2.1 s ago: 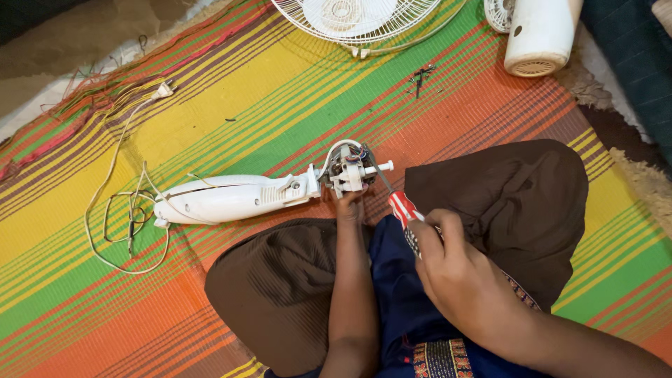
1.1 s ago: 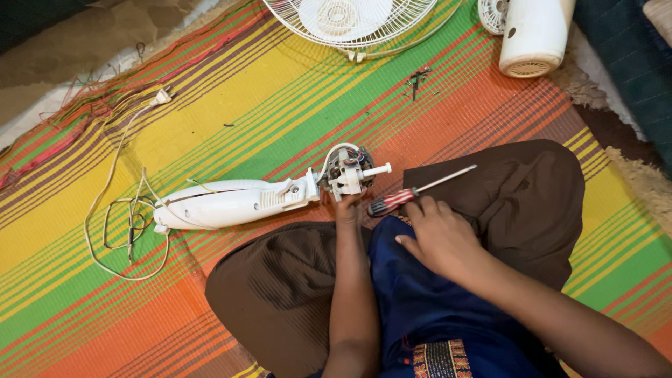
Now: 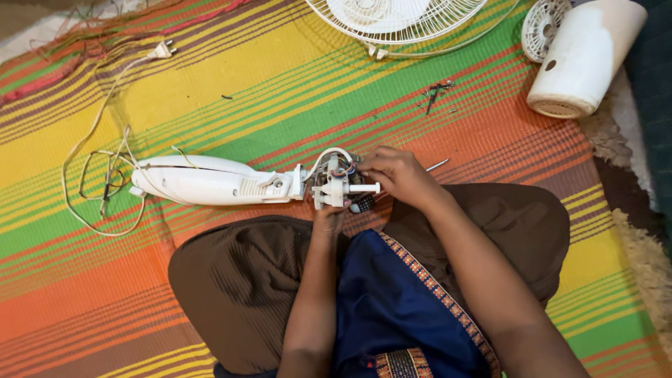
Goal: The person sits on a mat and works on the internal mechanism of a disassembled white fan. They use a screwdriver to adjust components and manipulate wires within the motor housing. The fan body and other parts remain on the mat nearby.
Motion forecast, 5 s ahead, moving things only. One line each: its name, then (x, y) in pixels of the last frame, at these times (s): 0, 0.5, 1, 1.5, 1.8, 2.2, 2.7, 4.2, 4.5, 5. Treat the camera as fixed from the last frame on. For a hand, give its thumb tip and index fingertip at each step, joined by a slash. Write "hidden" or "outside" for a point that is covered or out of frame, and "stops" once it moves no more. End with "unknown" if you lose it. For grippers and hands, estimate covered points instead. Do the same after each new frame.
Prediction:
white fan body with exposed motor: (248, 186) (248, 185) (248, 184) (247, 185) (247, 186) (249, 185) (250, 185) (221, 189) (207, 192) (224, 177)
long dark screw: hidden hidden hidden hidden hidden hidden hidden (440, 86) (400, 103) (353, 158)
left hand: (342, 206)/(335, 179) (345, 205)/(337, 178) (345, 205)/(337, 178) (347, 205)/(338, 178) (346, 205)/(338, 178) (345, 205)/(339, 177) (346, 204)/(339, 175) (355, 204)/(332, 171) (361, 198)/(327, 172) (357, 208)/(329, 174)
right hand: (370, 175)/(360, 166) (365, 174)/(364, 165) (366, 173)/(362, 165) (367, 182)/(361, 168) (363, 179)/(362, 171) (364, 178)/(361, 168) (368, 179)/(363, 167) (441, 90)/(443, 81) (410, 111)/(410, 104) (361, 157)/(359, 150)

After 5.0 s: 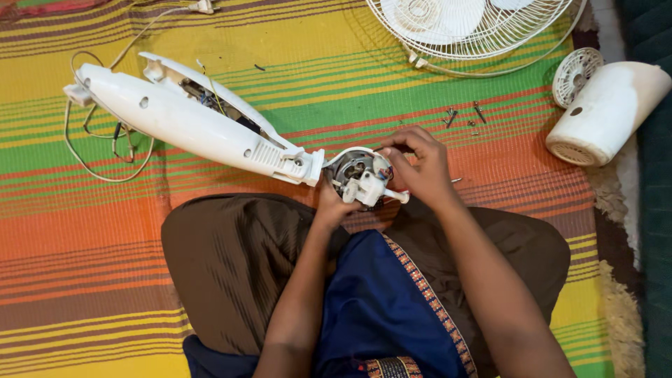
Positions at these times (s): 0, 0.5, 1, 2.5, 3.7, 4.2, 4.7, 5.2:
white fan body with exposed motor: (237, 144) (243, 154) (244, 152) (257, 112) (257, 124) stops
left hand: (363, 203)/(341, 164) (360, 201)/(353, 175) (367, 205)/(351, 170) stops
right hand: (388, 149)/(388, 143) (376, 151)/(375, 144) (377, 147)/(375, 142) (377, 149)/(380, 146) (374, 144)/(378, 137) (399, 144)/(388, 150) (373, 217)/(372, 161) (376, 215)/(371, 164)

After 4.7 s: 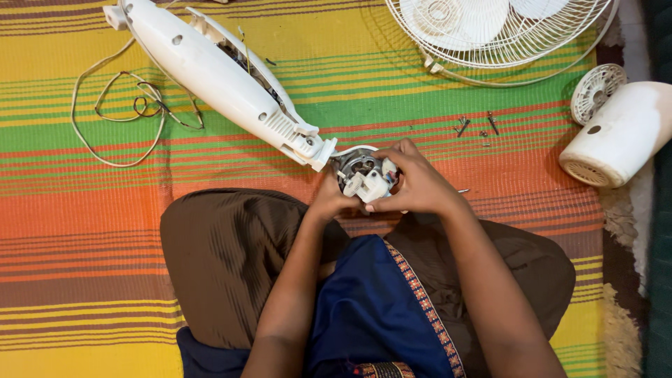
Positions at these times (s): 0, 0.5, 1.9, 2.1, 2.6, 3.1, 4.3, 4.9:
white fan body with exposed motor: (256, 111) (256, 112) (257, 112) (256, 112) (257, 113) (256, 109) (292, 98) (286, 106)
long dark screw: hidden hidden hidden hidden (406, 142) (373, 141) hidden hidden
left hand: (361, 201)/(356, 159) (362, 203)/(356, 161) (365, 202)/(353, 157) (368, 203)/(351, 157) (366, 203)/(353, 159) (365, 201)/(351, 155) (392, 210)/(381, 174) (394, 211)/(379, 168)
right hand: (371, 212)/(374, 155) (374, 211)/(372, 159) (376, 211)/(373, 153) (392, 176)/(401, 132) (412, 142)/(415, 130) (381, 151)/(378, 143) (413, 176)/(409, 171) (410, 181)/(406, 177)

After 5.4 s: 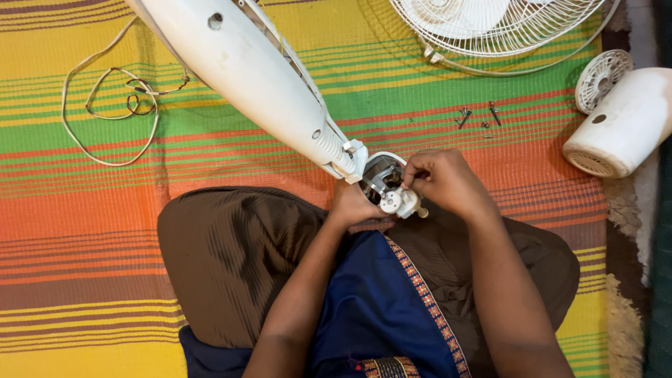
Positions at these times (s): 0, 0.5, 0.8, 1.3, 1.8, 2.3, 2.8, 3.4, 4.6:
white fan body with exposed motor: (281, 102) (279, 105) (279, 103) (279, 107) (269, 113) (259, 104) (248, 122) (253, 123) (253, 131)
long dark screw: hidden hidden hidden hidden (396, 178) (421, 148) (391, 137) hidden hidden
left hand: (394, 211)/(378, 166) (395, 210)/(376, 166) (395, 210)/(375, 169) (395, 214)/(383, 169) (394, 214)/(386, 171) (390, 209)/(370, 163) (354, 196)/(350, 162) (364, 201)/(353, 159) (375, 206)/(357, 163)
right hand: (409, 183)/(407, 180) (400, 186)/(403, 175) (401, 185)/(401, 176) (407, 185)/(403, 180) (400, 184)/(403, 174) (432, 162)/(438, 158) (385, 202)/(388, 147) (361, 205)/(374, 143) (401, 199)/(394, 134)

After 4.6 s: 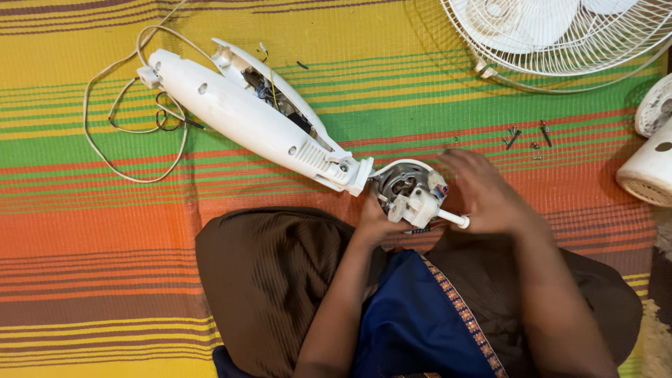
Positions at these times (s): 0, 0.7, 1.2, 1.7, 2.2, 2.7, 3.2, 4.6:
white fan body with exposed motor: (289, 145) (287, 151) (296, 145) (293, 146) (297, 143) (301, 142) (308, 140) (303, 143)
left hand: (413, 225)/(394, 178) (423, 225)/(402, 178) (426, 228)/(402, 180) (424, 226)/(402, 180) (423, 224)/(399, 177) (423, 227)/(403, 181) (425, 229)/(414, 185) (430, 229)/(420, 186)
right hand: (447, 223)/(444, 156) (447, 185)/(440, 174) (436, 190)/(435, 181) (436, 196)/(435, 191) (433, 204)/(431, 198) (431, 212)/(429, 205) (434, 202)/(430, 197) (434, 194)/(437, 189)

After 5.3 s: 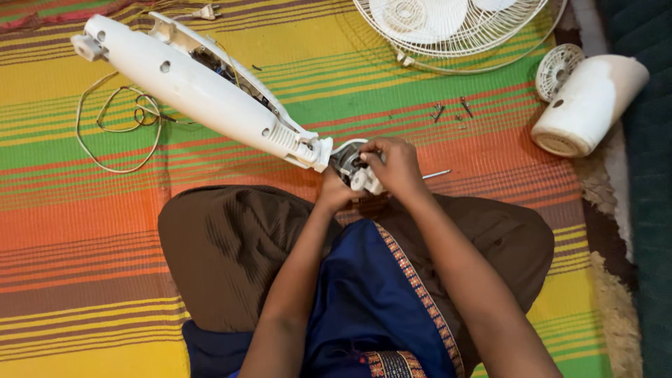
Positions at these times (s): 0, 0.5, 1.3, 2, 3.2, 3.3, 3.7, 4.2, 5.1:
white fan body with exposed motor: (249, 122) (238, 142) (245, 148) (245, 149) (245, 150) (244, 150) (243, 150) (241, 151) (252, 155)
screwdriver with stars-and-stripes handle: (400, 184) (400, 184) (400, 184) (429, 180) (324, 154) (323, 154) (308, 156) (306, 149) (338, 184)
left hand: (368, 191)/(348, 155) (355, 183)/(345, 157) (344, 176)/(341, 154) (344, 177)/(339, 151) (345, 177)/(341, 155) (345, 177)/(339, 155) (342, 176)/(336, 151) (345, 176)/(341, 158) (358, 184)/(342, 156)
right hand: (364, 154)/(366, 148) (365, 156)/(368, 147) (370, 208)/(375, 177) (436, 186)/(456, 163) (333, 180)/(346, 149) (330, 179)/(342, 147) (308, 179)/(308, 157) (303, 164)/(325, 122) (363, 224)/(341, 213)

